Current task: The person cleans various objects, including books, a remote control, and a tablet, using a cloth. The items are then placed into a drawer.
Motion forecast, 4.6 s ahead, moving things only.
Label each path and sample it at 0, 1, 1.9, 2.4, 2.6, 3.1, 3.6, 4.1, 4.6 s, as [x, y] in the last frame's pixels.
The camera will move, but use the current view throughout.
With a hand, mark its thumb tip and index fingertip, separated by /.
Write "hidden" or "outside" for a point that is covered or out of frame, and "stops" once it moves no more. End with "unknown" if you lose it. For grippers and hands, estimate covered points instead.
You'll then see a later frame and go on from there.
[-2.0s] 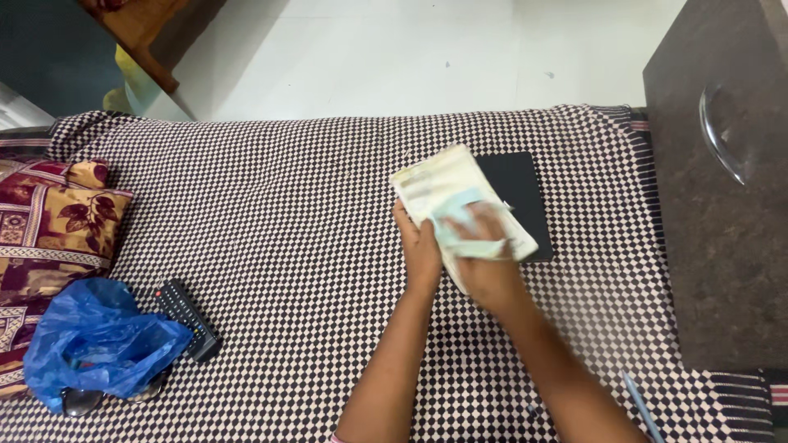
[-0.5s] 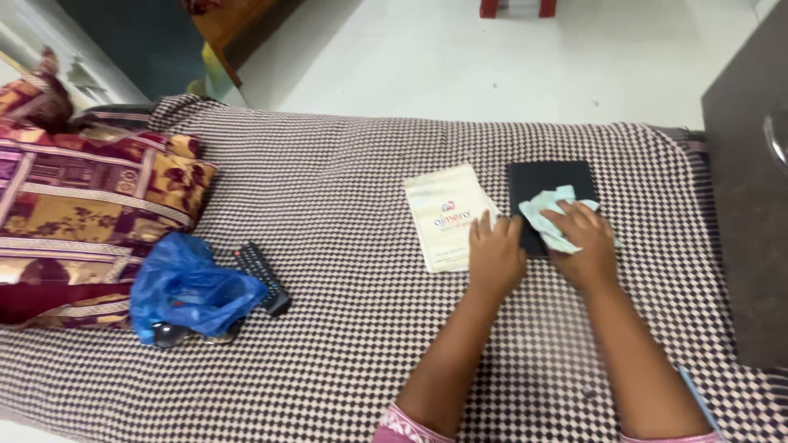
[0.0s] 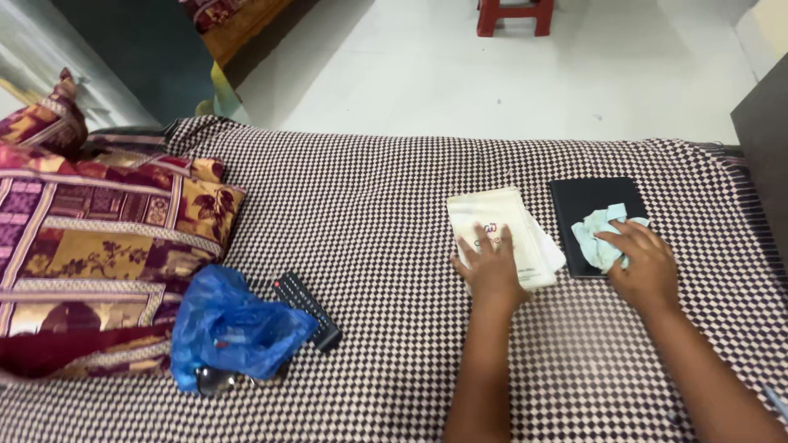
cream Ajmera notepad: [501, 240] [514, 236] [515, 239] [513, 238] [507, 235] [467, 217] [549, 236] [527, 223] [504, 227]
light blue cloth: [603, 236] [605, 245] [478, 199] [486, 230] [520, 216] [502, 236] [536, 217] [571, 198] [554, 236]
left hand: [530, 301]/[502, 229] [547, 283]/[491, 236] [491, 247]/[467, 226] [493, 245]/[472, 229] [491, 250]/[469, 227] [454, 236]/[428, 214] [516, 254]/[511, 232] [505, 237]/[512, 227] [477, 226]/[456, 220]
right hand: [616, 258]/[600, 234] [621, 249]/[605, 240] [480, 210]/[473, 195] [507, 251]/[492, 232] [535, 236]/[526, 216] [521, 253]/[506, 236] [540, 221]/[527, 212] [547, 213]/[527, 211] [551, 216]/[527, 220]

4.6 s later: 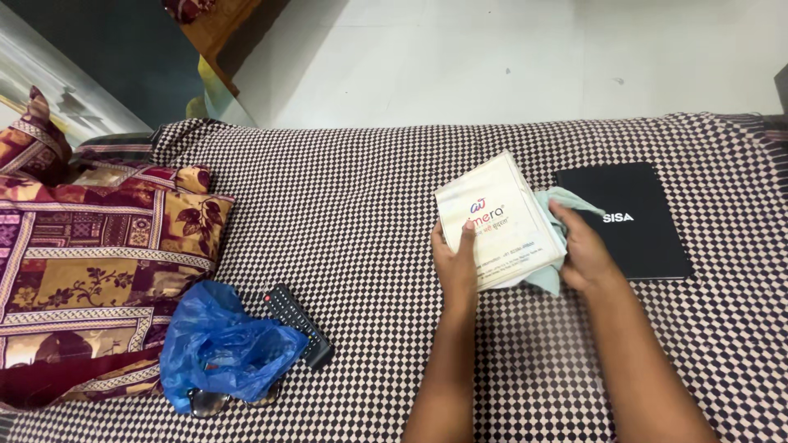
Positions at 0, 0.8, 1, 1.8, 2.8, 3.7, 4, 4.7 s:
cream Ajmera notepad: [499, 221] [536, 250] [540, 251] [504, 230] [483, 212] [515, 222] [507, 209] [508, 225]
light blue cloth: [557, 228] [541, 197] [489, 215] [544, 200] [576, 198] [598, 214] [612, 207] [625, 221]
left hand: [468, 223]/[448, 215] [520, 244]/[504, 213] [506, 244]/[505, 228] [493, 232]/[466, 205] [450, 225]/[437, 206] [481, 220]/[471, 202] [477, 221]/[460, 196] [478, 224]/[463, 207]
right hand: [552, 206]/[526, 210] [522, 221]/[522, 190] [495, 243]/[482, 219] [535, 217]/[530, 193] [578, 198]/[565, 189] [594, 202]/[578, 202] [591, 213]/[636, 209] [531, 219]/[540, 219]

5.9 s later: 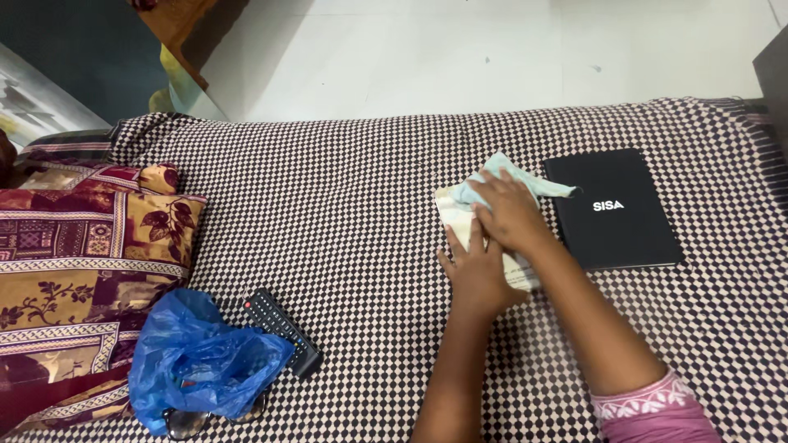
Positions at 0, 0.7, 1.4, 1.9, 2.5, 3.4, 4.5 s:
light blue cloth: [507, 182] [594, 234] [646, 238] [692, 242] [709, 213] [701, 213] hidden
black SISA notebook: [611, 209] [611, 209] [611, 209] [623, 223] [650, 225] [611, 191] [711, 247]
left hand: [526, 302]/[501, 238] [523, 306]/[493, 228] [594, 288]/[559, 239] [589, 232]/[568, 216] [610, 248]/[590, 223] [560, 224]/[534, 201] [623, 241]/[622, 221]
right hand: [477, 203]/[474, 181] [595, 242]/[580, 226] [616, 249]/[626, 228] [671, 227]/[676, 218] [669, 214]/[669, 191] [707, 196]/[685, 186] [660, 239]/[638, 228]

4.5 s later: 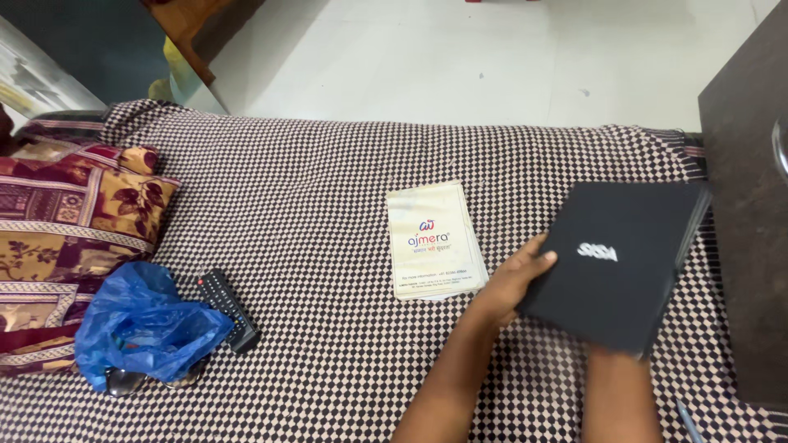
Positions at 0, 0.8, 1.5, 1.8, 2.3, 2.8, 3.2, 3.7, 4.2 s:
cream Ajmera notepad: [433, 241] [433, 241] [449, 240] [493, 226] [552, 253] [559, 245] stops
light blue cloth: hidden [603, 239] [651, 247] stops
black SISA notebook: [612, 262] [542, 256] [717, 205] stops
left hand: [552, 254]/[560, 235] [486, 241]/[467, 228] [426, 236]/[410, 227] [457, 230]/[448, 210] [552, 325]/[496, 234] [558, 322]/[526, 237] [539, 314]/[542, 254] [526, 249]/[527, 234] [514, 243]/[527, 223]
right hand: [595, 256]/[578, 244] [571, 240]/[566, 235] [536, 244]/[534, 228] [549, 237]/[530, 229] [574, 247]/[587, 243] [604, 239]/[597, 228] [609, 243]/[598, 232] [603, 253]/[604, 238] [561, 332]/[560, 251]

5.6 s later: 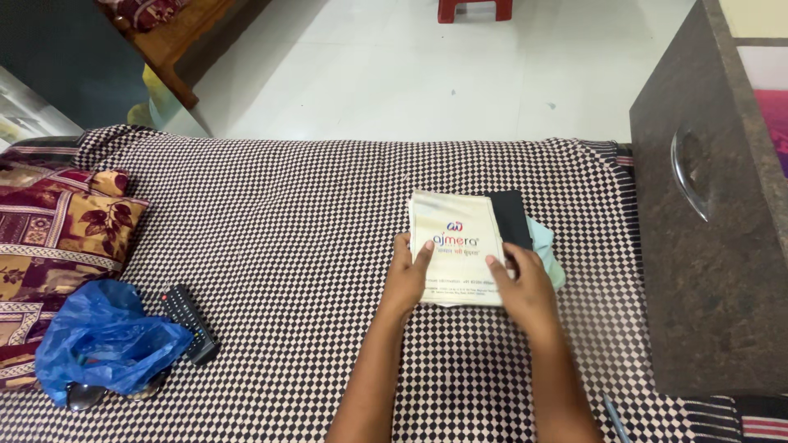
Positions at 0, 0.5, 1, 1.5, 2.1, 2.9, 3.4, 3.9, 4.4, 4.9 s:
cream Ajmera notepad: [458, 247] [461, 235] [445, 277] [444, 269] [466, 318] [447, 253] [440, 257] [448, 258] [454, 268] [438, 272]
light blue cloth: [544, 252] [544, 252] [544, 252] [544, 252] [544, 252] [539, 252] [565, 234] [390, 269] [388, 224] [404, 227]
left hand: [429, 242]/[424, 238] [424, 241]/[423, 221] [381, 243]/[392, 216] [400, 237]/[403, 225] [439, 258]/[439, 249] [418, 240]/[417, 230] [413, 253]/[410, 233] [418, 249]/[416, 229] [424, 259]/[420, 231] [416, 262]/[412, 236]
right hand: [493, 264]/[509, 252] [492, 261]/[500, 232] [487, 282]/[481, 254] [481, 271]/[481, 247] [494, 268]/[484, 246] [546, 276]/[541, 234] [581, 246]/[586, 233] [412, 290]/[400, 252] [426, 261]/[414, 222] [433, 259]/[429, 224]

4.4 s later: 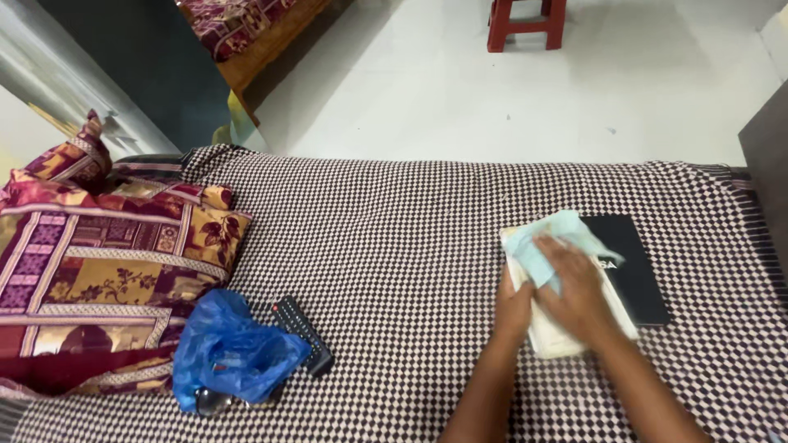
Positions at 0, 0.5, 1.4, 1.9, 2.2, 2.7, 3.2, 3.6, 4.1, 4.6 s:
cream Ajmera notepad: [565, 290] [547, 294] [543, 284] [557, 296] [546, 287] [536, 275] [478, 288] [477, 305] [454, 267] [488, 280]
light blue cloth: [553, 244] [567, 248] [570, 284] [523, 251] [560, 254] [605, 289] [466, 344] [477, 261] [602, 293] [640, 314]
left hand: [533, 281]/[523, 253] [525, 284]/[514, 258] [503, 276]/[492, 257] [521, 274]/[519, 257] [510, 276]/[500, 257] [503, 273]/[497, 260] [502, 276]/[501, 264] [484, 263]/[490, 254] [449, 255]/[451, 260] [473, 278]/[428, 255]
right hand: [549, 283]/[537, 243] [555, 280]/[549, 245] [553, 306]/[572, 272] [511, 273]/[511, 237] [550, 280]/[556, 243] [612, 275]/[589, 263] [476, 362]/[462, 319] [473, 278]/[481, 242] [598, 286]/[620, 271] [623, 298]/[629, 293]

